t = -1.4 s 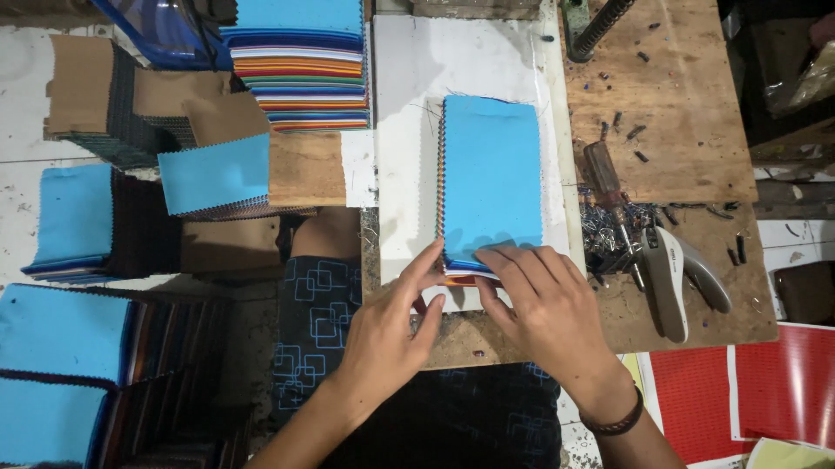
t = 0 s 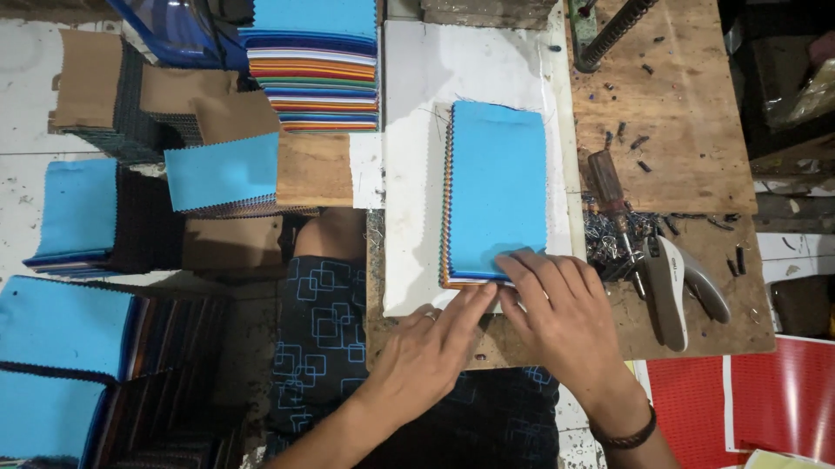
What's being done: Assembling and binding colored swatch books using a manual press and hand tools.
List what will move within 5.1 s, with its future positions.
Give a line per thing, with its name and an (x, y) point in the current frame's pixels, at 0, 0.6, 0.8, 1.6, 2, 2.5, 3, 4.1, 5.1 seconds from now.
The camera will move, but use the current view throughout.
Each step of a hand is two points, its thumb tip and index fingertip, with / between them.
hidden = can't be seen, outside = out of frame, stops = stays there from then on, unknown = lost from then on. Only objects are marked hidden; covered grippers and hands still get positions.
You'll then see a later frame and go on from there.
black binder clip: (614, 270) (614, 270) (614, 270) (614, 270) (614, 270) (614, 270) (614, 270) (614, 270) (620, 286)
left hand: (468, 337)/(486, 288) (465, 345)/(475, 302) (449, 322)/(444, 288) (452, 303)/(463, 279) (452, 310)/(449, 295) (462, 313)/(467, 282) (465, 317)/(469, 281) (440, 299)/(442, 282) (461, 293)/(444, 276)
right hand: (497, 283)/(503, 259) (487, 285)/(497, 261) (503, 298)/(513, 266) (526, 299)/(526, 273) (510, 296)/(516, 265) (504, 291)/(507, 265) (509, 257)/(509, 247) (490, 277)/(495, 255) (630, 292)/(619, 281)

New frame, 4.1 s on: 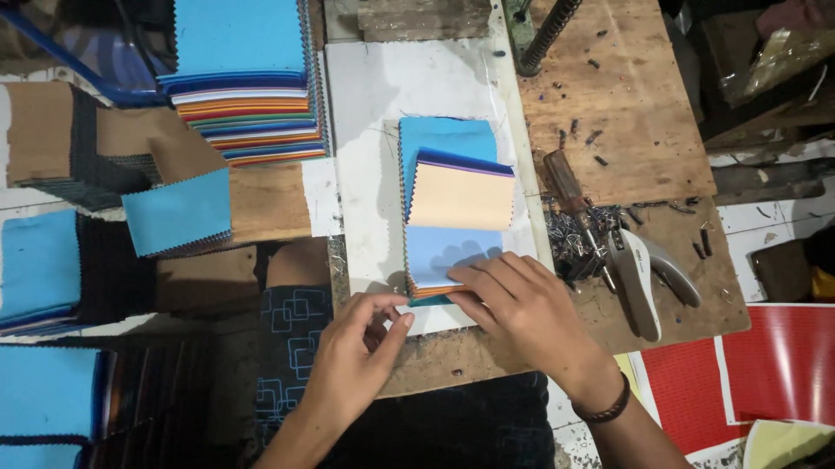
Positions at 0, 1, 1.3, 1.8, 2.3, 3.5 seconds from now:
black binder clip: (574, 268) (584, 288) (448, 346) (433, 355) (426, 347) (447, 311)
left hand: (407, 321)/(408, 303) (426, 314)/(412, 296) (439, 364)/(406, 300) (428, 377)/(405, 297) (417, 287)/(403, 324) (425, 295)/(402, 326)
right hand: (452, 295)/(453, 273) (597, 292)/(585, 282) (486, 360)/(479, 340) (449, 374)/(444, 381) (447, 365)/(434, 392) (465, 339)/(440, 371)

